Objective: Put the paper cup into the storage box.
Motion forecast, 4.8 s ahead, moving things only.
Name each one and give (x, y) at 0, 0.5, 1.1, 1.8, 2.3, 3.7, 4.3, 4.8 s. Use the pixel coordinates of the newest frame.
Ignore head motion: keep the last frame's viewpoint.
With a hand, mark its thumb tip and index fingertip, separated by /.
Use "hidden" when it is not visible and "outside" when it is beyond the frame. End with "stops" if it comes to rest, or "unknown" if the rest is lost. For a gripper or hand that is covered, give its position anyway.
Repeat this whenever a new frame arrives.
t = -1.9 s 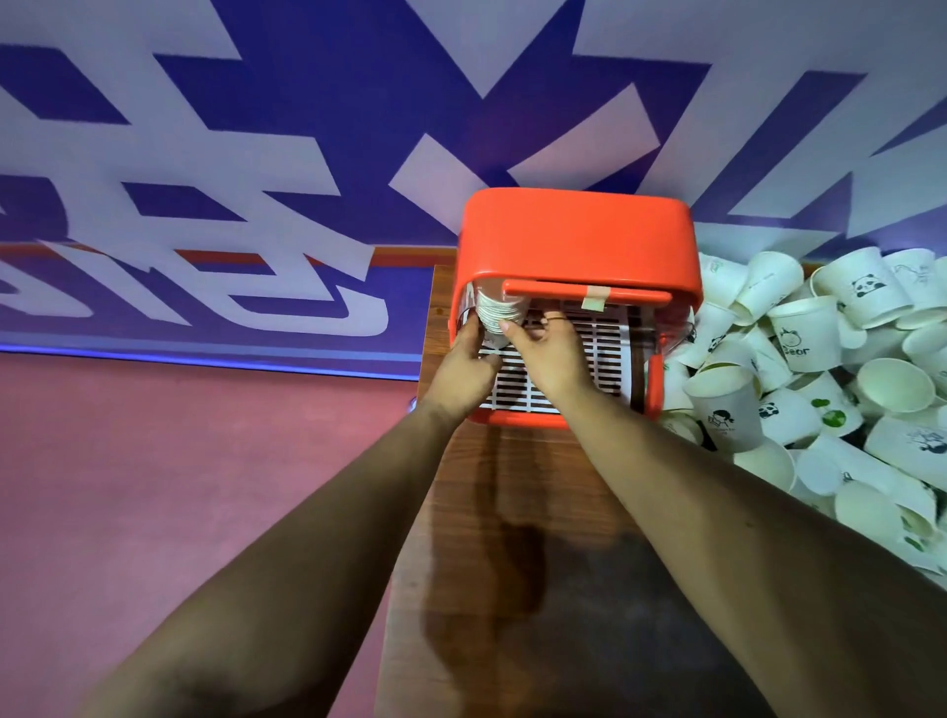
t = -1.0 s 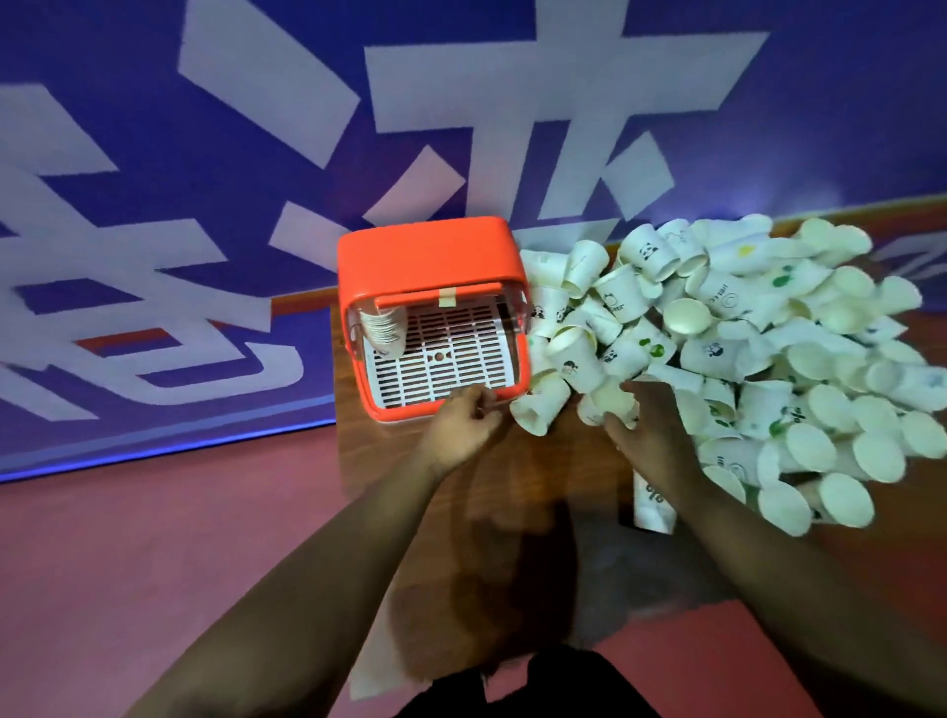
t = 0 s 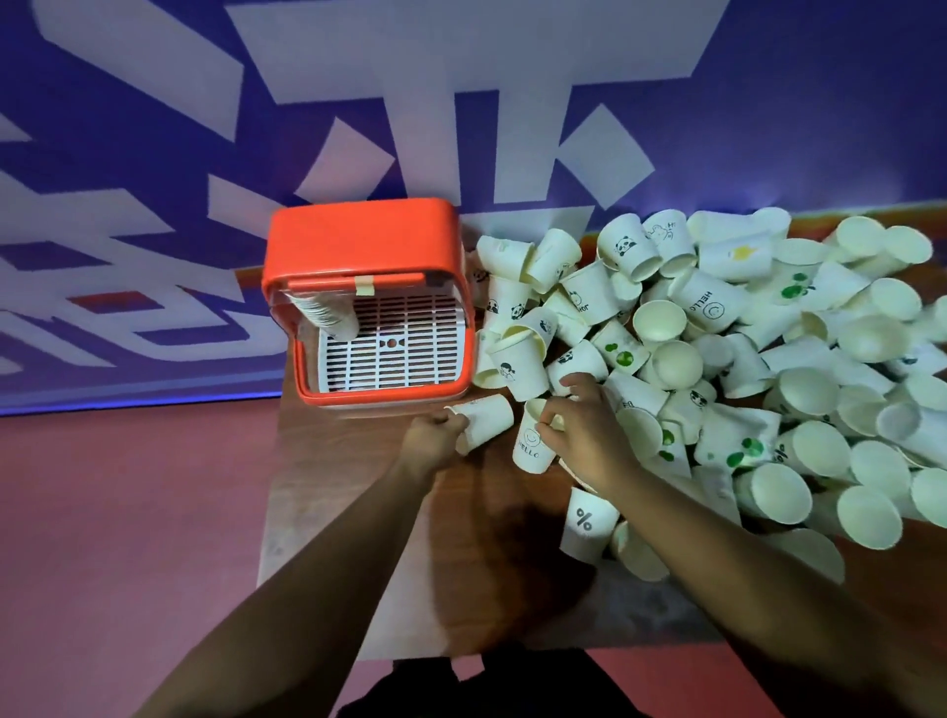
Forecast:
white paper cup: (481, 420) (393, 406) (342, 357) (362, 359) (344, 371) hidden hidden hidden
HELLO smiley paper cup: (536, 438) (461, 403) (446, 353) (401, 336) (354, 346) (357, 363) stops
paper cup with black print: (577, 472) (577, 472) (577, 472) (577, 472) (577, 472) (414, 461) (494, 445) (514, 475)
left hand: (466, 416)/(463, 419) (372, 390)/(354, 392) (355, 373)/(319, 331) (375, 384)/(338, 339) (326, 339)/(340, 340) (389, 485)/(394, 441) (485, 480)/(481, 421) (516, 499)/(511, 450)
right hand: (542, 436)/(549, 432) (476, 390)/(487, 396) (441, 354)/(466, 329) (393, 347)/(418, 314) (343, 364)/(361, 312) (434, 432)/(426, 447) (570, 509)/(593, 498) (627, 589)/(629, 584)

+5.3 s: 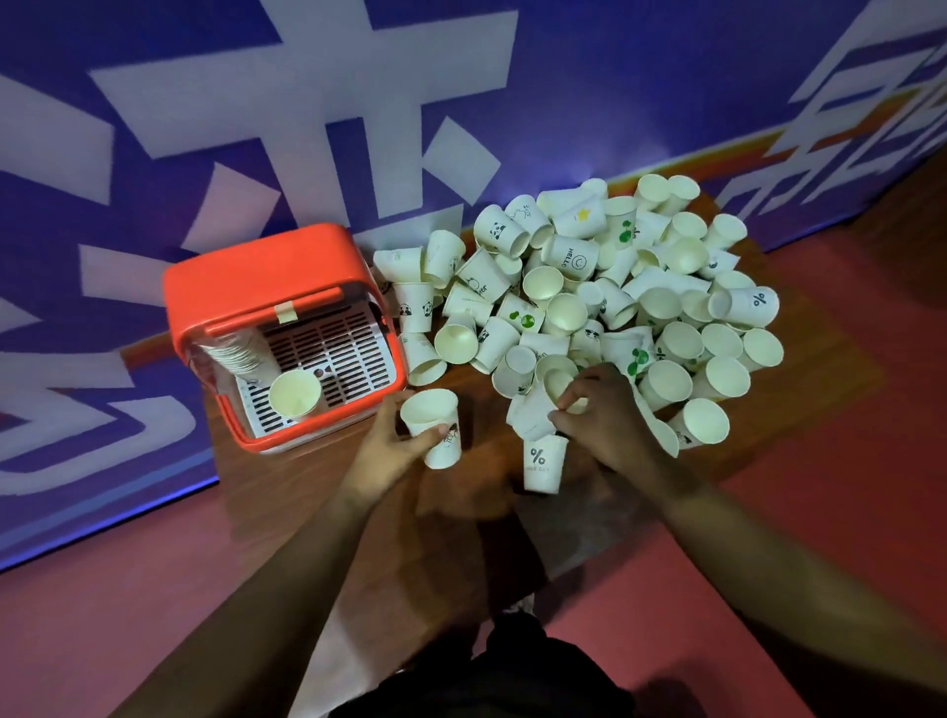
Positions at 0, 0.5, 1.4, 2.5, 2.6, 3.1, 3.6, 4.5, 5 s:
paper cup with black print: (434, 425) (263, 390) (280, 392) hidden hidden hidden hidden hidden hidden
white paper cup: (542, 406) (423, 374) (323, 358) (301, 382) stops
percent sign paper cup: (543, 462) (543, 462) (543, 462) (543, 462) (543, 462) (543, 462) (542, 460) (446, 463) (356, 441)
paper cup with green leaf print: (532, 409) (532, 409) (532, 409) (532, 409) (532, 409) (532, 409) (532, 409) (532, 409) (453, 411)
left hand: (445, 428)/(423, 398) (292, 394)/(246, 370) (309, 420)/(256, 379) (282, 396)/(284, 382) (275, 397)/(270, 387) (428, 447)/(429, 443) (533, 453)/(529, 456) (450, 444)/(425, 454) (361, 430)/(333, 425)
right hand: (551, 424)/(560, 415) (418, 379)/(436, 357) (315, 371)/(347, 321) (301, 404)/(314, 352) (307, 401)/(326, 351) (534, 438)/(539, 417) (552, 467)/(556, 467) (543, 420)/(560, 419) (464, 417)/(465, 418)

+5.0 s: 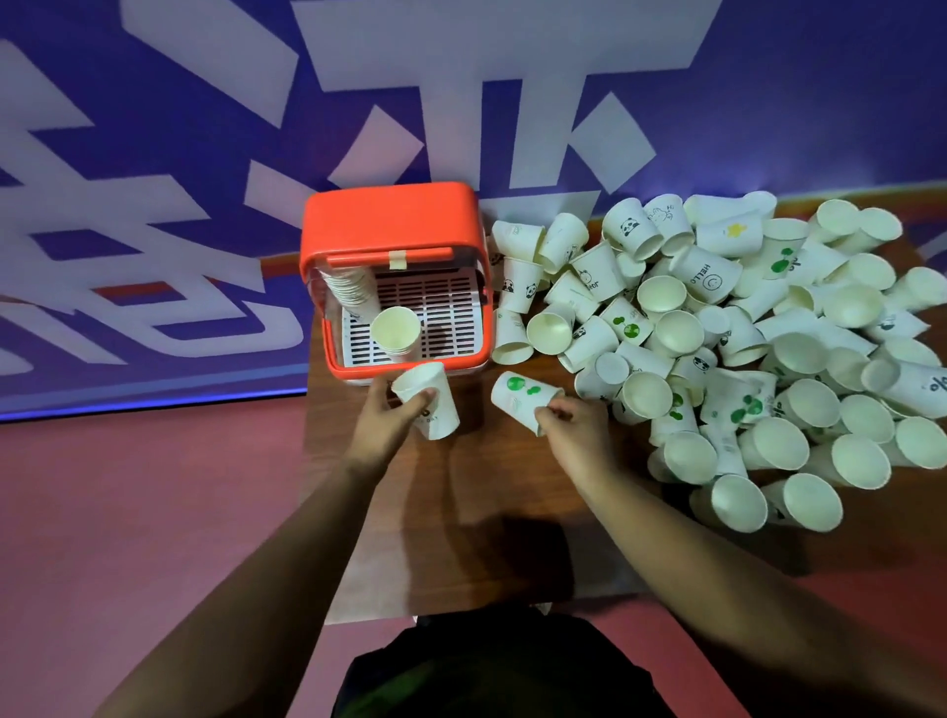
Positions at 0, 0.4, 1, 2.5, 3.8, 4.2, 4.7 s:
percent sign paper cup: (428, 400) (348, 308) (386, 326) hidden hidden hidden hidden
paper cup with green leaf print: (527, 401) (459, 332) (431, 304) (398, 328) stops
paper cup with cartoon figure: (601, 376) (601, 376) (601, 376) (601, 376) (602, 388) (579, 369) (410, 355)
white paper cup with small print: (644, 397) (644, 397) (644, 397) (644, 397) (642, 397) (641, 376) (506, 325)
left hand: (435, 391)/(413, 378) (370, 318)/(335, 291) (402, 350)/(375, 306) (366, 338)/(364, 331) (621, 401)/(615, 358) (586, 370)/(562, 340) (413, 386)/(388, 355)
right hand: (536, 411)/(537, 412) (477, 340)/(478, 348) (443, 311)/(464, 283) (430, 353)/(447, 324) (633, 420)/(648, 371) (634, 399)/(650, 348) (499, 349)/(520, 290)

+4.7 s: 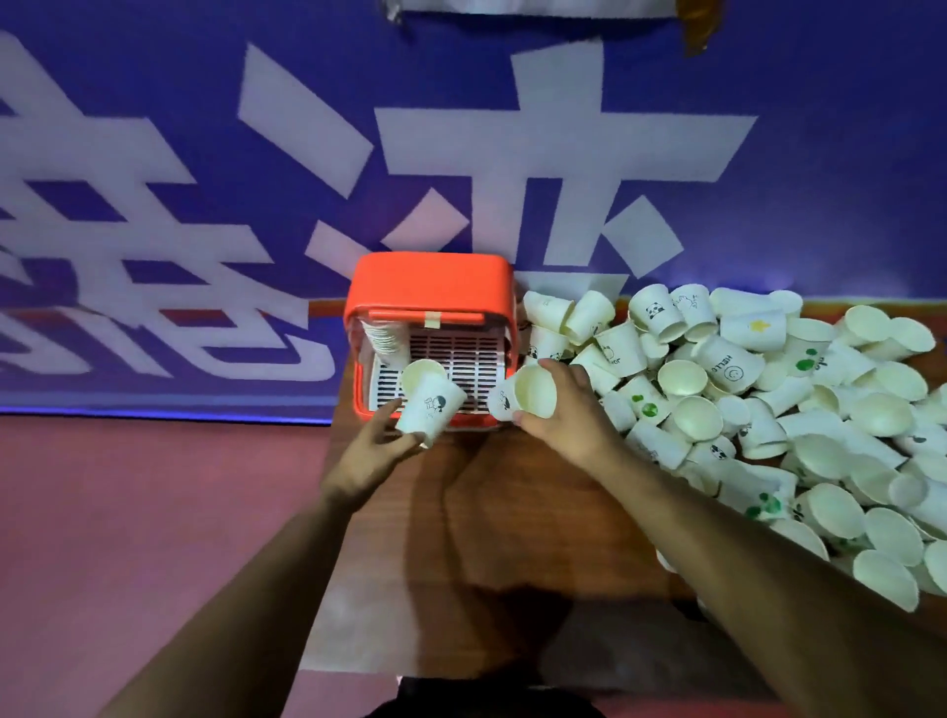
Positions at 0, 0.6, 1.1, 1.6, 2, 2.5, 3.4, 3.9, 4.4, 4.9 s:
paper cup with cartoon figure: (431, 409) (346, 395) (369, 374) (408, 347) (418, 363) (414, 378) stops
white paper cup with small print: (524, 394) (418, 375) (403, 380) hidden hidden hidden hidden hidden hidden hidden
white paper cup: (569, 399) (569, 399) (569, 399) (569, 399) (569, 399) (569, 399) (569, 399) (570, 399) (568, 402) (439, 378)
panda print paper cup: (616, 412) (616, 412) (616, 412) (616, 412) (616, 412) (616, 412) (616, 412) (602, 418) (608, 413) (529, 378)
left hand: (430, 440)/(410, 407) (351, 435)/(337, 404) (371, 414)/(363, 374) (398, 352)/(403, 326) (411, 366)/(409, 343) (403, 390)/(400, 363) (523, 410)/(524, 408) (542, 396)/(548, 390) (547, 389)/(545, 392) (411, 374)/(408, 382)
right hand: (515, 416)/(541, 362) (413, 398)/(432, 347) (392, 358)/(415, 337) (407, 347)/(423, 319) (423, 387)/(433, 342) (413, 402)/(424, 358) (602, 426)/(624, 403) (618, 415)/(631, 410) (613, 411)/(616, 410) (531, 377)/(537, 368)

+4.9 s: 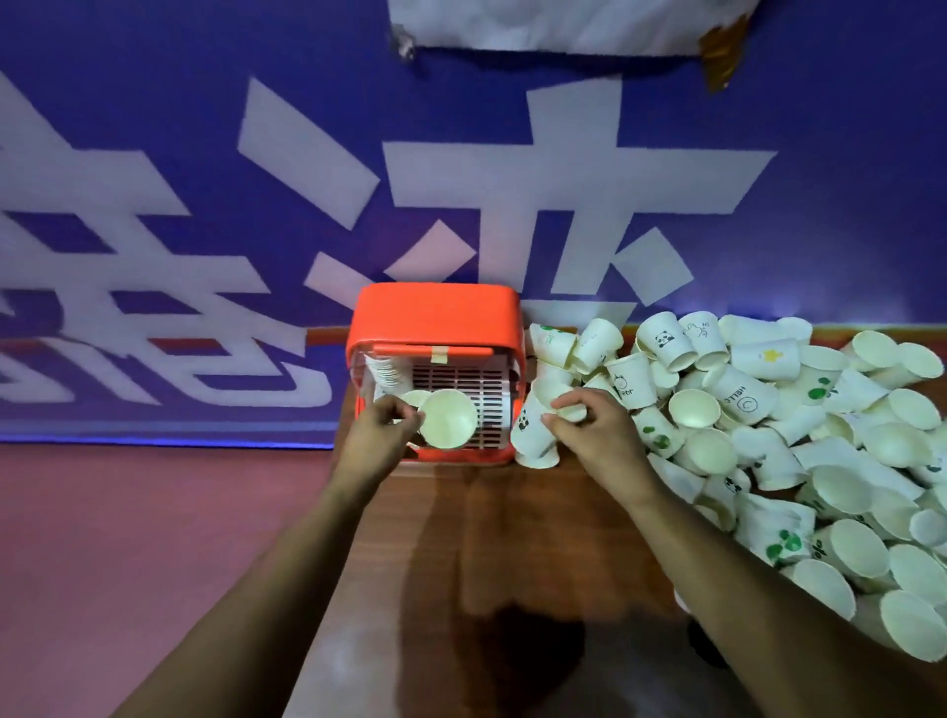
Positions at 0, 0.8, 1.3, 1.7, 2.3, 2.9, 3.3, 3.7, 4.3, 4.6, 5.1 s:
white paper cup: (447, 419) (414, 396) (409, 409) hidden hidden hidden hidden hidden hidden hidden hidden
panda print paper cup: (542, 417) (475, 386) (434, 387) (425, 391) (425, 411) (419, 411) (419, 411) (419, 411) (419, 411) (419, 411) hidden
white paper cup: (709, 589) (709, 589) (709, 589) (709, 589) (709, 589) (709, 589) (709, 589) (709, 589) (726, 601) (685, 541) (451, 425)
paper cup with green print: hidden hidden hidden hidden hidden (759, 648) (759, 648) (759, 648) (774, 655) (782, 590) (626, 458)
left hand: (417, 415)/(414, 424) (389, 396)/(386, 409) (390, 381)/(401, 390) (397, 384)/(410, 386) (399, 416)/(407, 407) (431, 452)/(431, 456) (606, 549)/(600, 547) (725, 624)/(711, 546) (760, 647)/(719, 563) (721, 579)/(672, 514) (475, 444)/(436, 407)
right hand: (544, 418)/(551, 408) (474, 389)/(495, 362) (421, 405)/(451, 357) (412, 414)/(439, 364) (418, 436)/(443, 387) (527, 464)/(553, 437) (749, 622)/(789, 614) (764, 688)/(804, 648) (769, 691)/(785, 644) (780, 617)/(795, 562) (621, 473)/(645, 425)

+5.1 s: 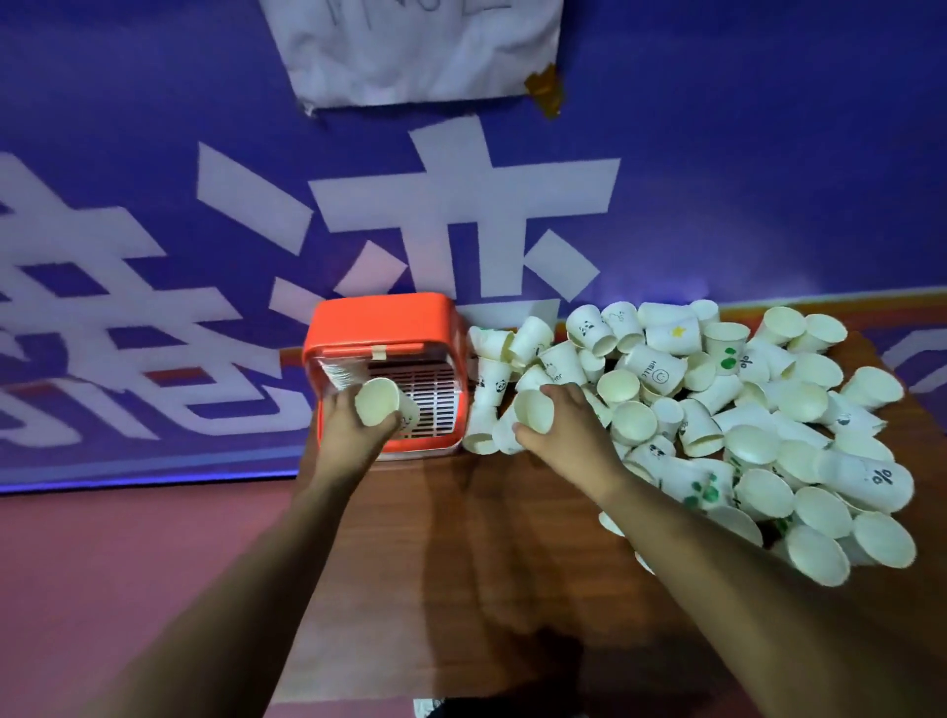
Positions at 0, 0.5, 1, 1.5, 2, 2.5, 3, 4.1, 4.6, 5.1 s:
white paper cup: (383, 404) (360, 399) (371, 408) hidden hidden hidden hidden hidden hidden hidden
paper cup with green print: (525, 416) (441, 393) (381, 377) (366, 403) stops
paper cup with green clover print: (671, 534) (671, 534) (671, 534) (671, 534) (671, 534) (671, 534) (667, 541) (606, 485) (401, 402) (345, 380)
white paper cup with dark print: (772, 589) (772, 589) (772, 589) (772, 589) (772, 589) (772, 589) (769, 594) (751, 489) (528, 384) (404, 361)
left hand: (399, 415)/(368, 389) (371, 407)/(347, 385) (365, 420)/(354, 390) (349, 408)/(359, 404) (338, 426)/(338, 425) (535, 489)/(530, 496) (705, 543)/(652, 521) (621, 471)/(593, 453) (415, 399)/(387, 388) (350, 374)/(328, 357)
right hand: (515, 424)/(540, 387) (431, 398)/(464, 364) (372, 386)/(400, 356) (361, 421)/(374, 378) (390, 425)/(418, 391) (648, 529)/(672, 499) (751, 615)/(796, 581) (745, 503)/(779, 466) (515, 395)/(544, 362) (382, 370)/(412, 334)

